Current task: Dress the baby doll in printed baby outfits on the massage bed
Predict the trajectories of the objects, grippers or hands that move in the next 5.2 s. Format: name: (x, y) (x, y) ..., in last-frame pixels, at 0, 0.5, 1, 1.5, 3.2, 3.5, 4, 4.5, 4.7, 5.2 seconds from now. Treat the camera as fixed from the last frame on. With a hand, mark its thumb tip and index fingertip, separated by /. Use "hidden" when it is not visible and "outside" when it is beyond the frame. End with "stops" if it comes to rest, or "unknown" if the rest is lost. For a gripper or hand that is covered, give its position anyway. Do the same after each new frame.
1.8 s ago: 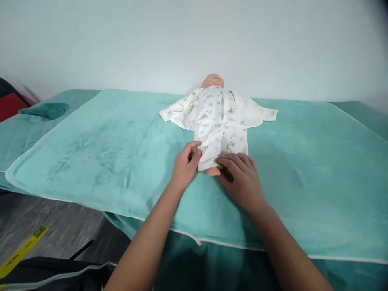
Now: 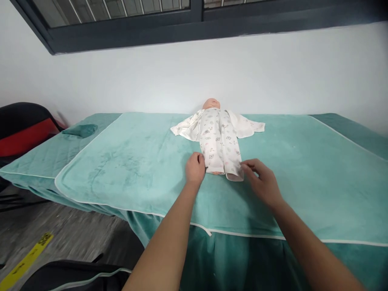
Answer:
white printed baby pants: (219, 145) (219, 145) (219, 166) stops
white printed long-sleeve baby top: (229, 121) (229, 121) (229, 121) (225, 118) (212, 117) (209, 113) (202, 120) (206, 118) stops
left hand: (200, 156)/(203, 160) (200, 152)/(201, 150) (202, 150)/(202, 144) (202, 139)/(203, 139) (187, 124)/(188, 129) (178, 119)/(184, 118) (195, 124)/(198, 128) (198, 124)/(201, 129) (203, 127)/(204, 139) (205, 129)/(202, 143)
right hand: (242, 167)/(239, 166) (233, 143)/(231, 140) (237, 139)/(234, 140) (230, 140)/(229, 141) (246, 123)/(242, 127) (220, 116)/(221, 125) (204, 117)/(199, 115) (217, 105)/(213, 105) (218, 105)/(215, 103) (212, 107)/(210, 108)

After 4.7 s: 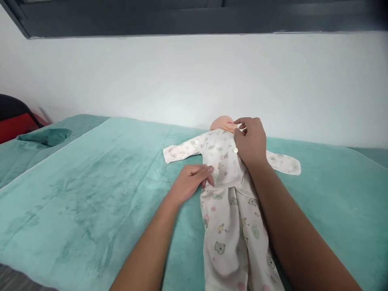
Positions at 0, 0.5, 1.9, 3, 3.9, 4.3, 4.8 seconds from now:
white printed long-sleeve baby top: (226, 159) (225, 161) (224, 160) (224, 164) (225, 164) (228, 168) (227, 168)
left hand: (214, 167)/(214, 187) (218, 172)/(211, 193) (210, 165)/(209, 173) (205, 162)/(209, 171) (162, 154)/(169, 142) (226, 132)/(227, 137) (224, 128)/(226, 130)
right hand: (239, 129)/(234, 125) (229, 131)/(225, 130) (238, 139)/(230, 131) (227, 135)/(224, 130) (233, 133)/(235, 134) (231, 136)/(232, 140) (230, 129)/(229, 132)

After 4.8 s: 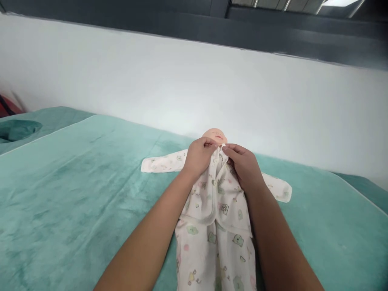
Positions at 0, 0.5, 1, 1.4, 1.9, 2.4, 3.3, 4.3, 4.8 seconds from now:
left hand: (216, 146)/(218, 148) (219, 147)/(220, 148) (213, 153)/(220, 147) (214, 150)/(222, 150) (213, 151)/(220, 151) (210, 167)/(218, 164) (221, 164)/(222, 165) (217, 164)/(219, 168) (213, 164)/(225, 160)
right hand: (222, 149)/(221, 150) (220, 152)/(218, 149) (225, 150)/(223, 147) (222, 153)/(221, 153) (220, 154)/(222, 155) (221, 154)/(221, 155) (230, 167)/(228, 166) (226, 170)/(225, 160) (227, 169)/(223, 164)

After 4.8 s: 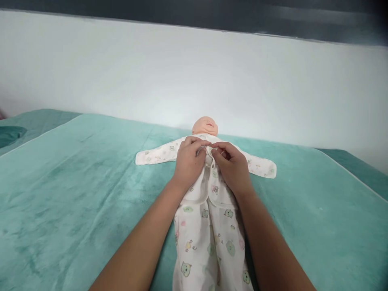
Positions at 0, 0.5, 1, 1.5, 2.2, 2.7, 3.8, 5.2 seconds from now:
left hand: (202, 150)/(213, 145) (199, 158)/(210, 153) (199, 159)/(210, 156) (198, 162)/(208, 166) (211, 170)/(210, 175) (210, 169)/(210, 174) (201, 168)/(216, 160) (202, 161)/(213, 147)
right hand: (215, 153)/(211, 149) (213, 152)/(213, 152) (215, 152)/(215, 152) (217, 160)/(220, 169) (217, 173)/(215, 174) (217, 175)/(216, 173) (218, 169)/(218, 172) (217, 164)/(217, 149)

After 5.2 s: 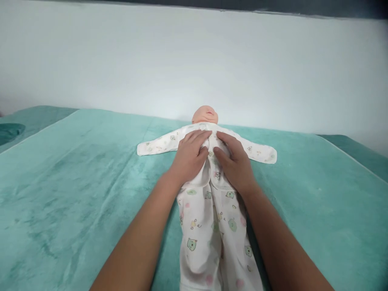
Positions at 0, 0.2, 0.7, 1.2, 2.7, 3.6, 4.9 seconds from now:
white printed baby pants: (215, 237) (215, 237) (215, 237) (215, 237) (215, 237) (215, 237) (213, 222)
left hand: (203, 147)/(213, 133) (202, 148)/(213, 134) (202, 148)/(213, 136) (201, 146)/(209, 135) (201, 145)/(209, 137) (191, 153)/(194, 143) (189, 199)/(196, 186)
right hand: (218, 149)/(217, 135) (214, 133)/(211, 128) (209, 129)/(205, 126) (212, 130)/(207, 124) (216, 128)/(213, 126) (232, 151)/(227, 140) (225, 206)/(215, 196)

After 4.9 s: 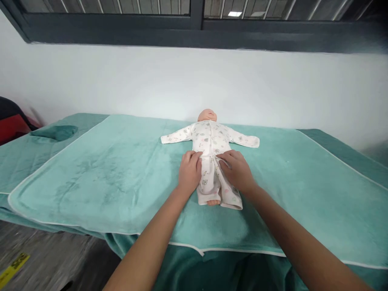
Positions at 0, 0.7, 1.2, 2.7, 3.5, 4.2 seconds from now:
left hand: (199, 159)/(203, 154) (211, 203)/(215, 193) (194, 216)/(201, 199) (199, 169)/(200, 153) (166, 138)/(165, 131) (163, 147)/(160, 137)
right hand: (221, 162)/(215, 159) (221, 203)/(218, 205) (222, 217)/(218, 219) (225, 160)/(225, 146) (247, 146)/(251, 141) (251, 154)/(257, 148)

